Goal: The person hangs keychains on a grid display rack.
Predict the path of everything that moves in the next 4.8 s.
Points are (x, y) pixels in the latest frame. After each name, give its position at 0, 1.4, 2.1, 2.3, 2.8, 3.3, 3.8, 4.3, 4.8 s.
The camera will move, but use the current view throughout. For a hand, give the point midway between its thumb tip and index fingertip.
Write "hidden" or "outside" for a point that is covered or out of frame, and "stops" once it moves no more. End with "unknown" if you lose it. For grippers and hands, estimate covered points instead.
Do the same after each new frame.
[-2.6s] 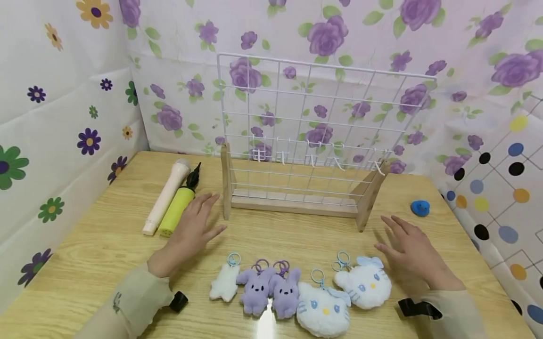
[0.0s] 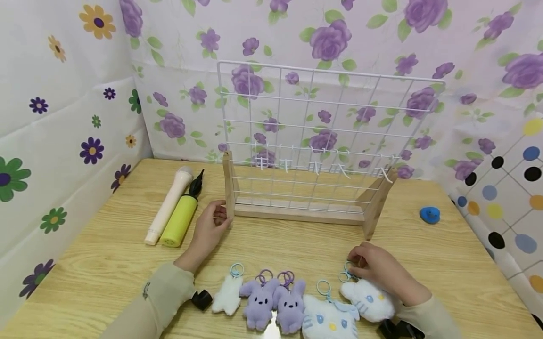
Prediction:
white cat-face plush keychain with blue bow: (369, 300) (369, 300) (371, 300) (376, 301) (380, 302) (378, 280) (376, 257) (376, 227) (376, 216)
right hand: (343, 263) (346, 266) (353, 264) (358, 261) (373, 257) (384, 249) (387, 226) (391, 200) (392, 184)

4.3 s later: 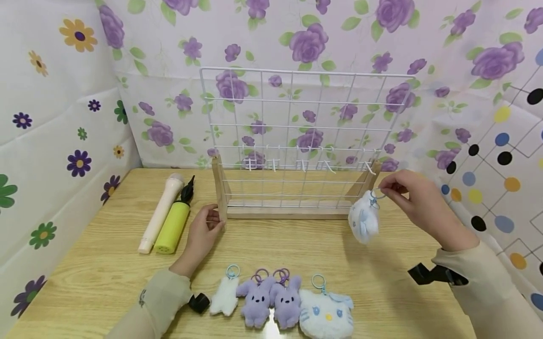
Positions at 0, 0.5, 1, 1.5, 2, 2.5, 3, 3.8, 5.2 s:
white cat-face plush keychain with blue bow: (363, 218) (362, 207) (358, 202) (354, 200) stops
right hand: (375, 191) (375, 176) (371, 170) (368, 172) (368, 172) (372, 169) (378, 171) (366, 205) (321, 264)

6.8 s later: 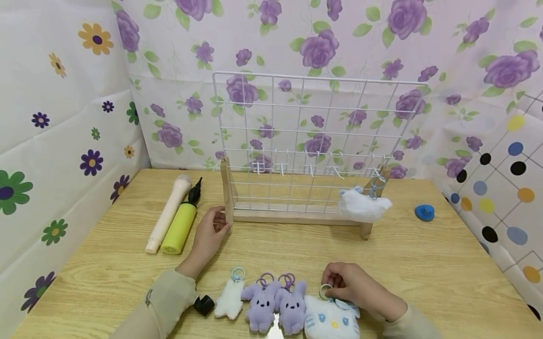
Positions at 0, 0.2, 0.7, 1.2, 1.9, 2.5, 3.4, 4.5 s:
white cat-face plush keychain with blue bow: (332, 319) (332, 319) (332, 320) (339, 316) (349, 264) (343, 233) (337, 209) (332, 205)
right hand: (319, 286) (321, 284) (332, 278) (342, 274) (351, 242) (350, 207) (344, 180) (339, 178)

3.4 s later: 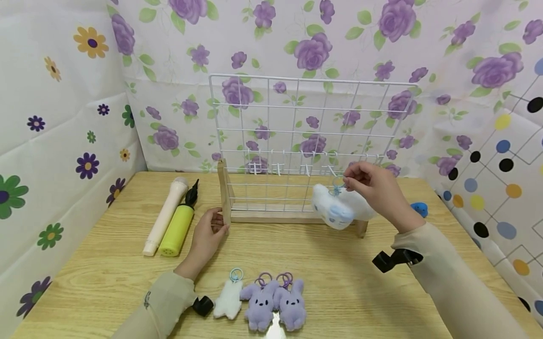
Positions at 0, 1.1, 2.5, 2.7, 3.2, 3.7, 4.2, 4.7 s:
right hand: (339, 179) (334, 177) (347, 191) (344, 201) (327, 228) (309, 247) (295, 259) (286, 268)

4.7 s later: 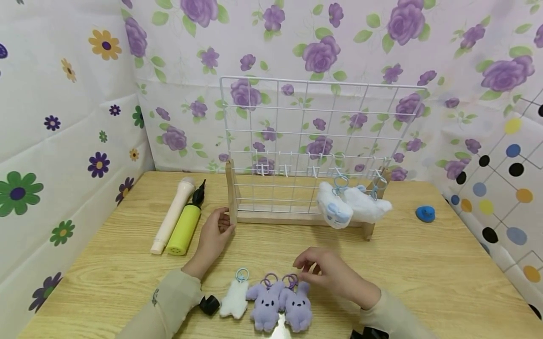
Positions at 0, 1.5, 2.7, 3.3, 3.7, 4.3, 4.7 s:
purple bunny plush keychain: (297, 307) (297, 308) (298, 310) (298, 310) (297, 308) (299, 296) (299, 280)
right hand: (293, 269) (284, 279) (289, 280) (294, 274) (297, 271) (300, 265) (301, 256)

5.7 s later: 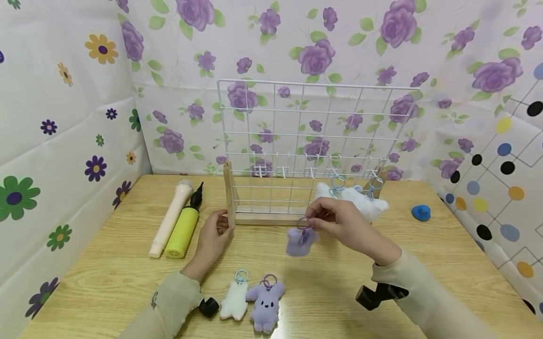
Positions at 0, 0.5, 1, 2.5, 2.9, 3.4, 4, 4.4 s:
purple bunny plush keychain: (300, 242) (305, 216) (309, 206) (305, 200) stops
right hand: (304, 220) (309, 193) (313, 180) (313, 177) (309, 179) (291, 209) (276, 244) (272, 256)

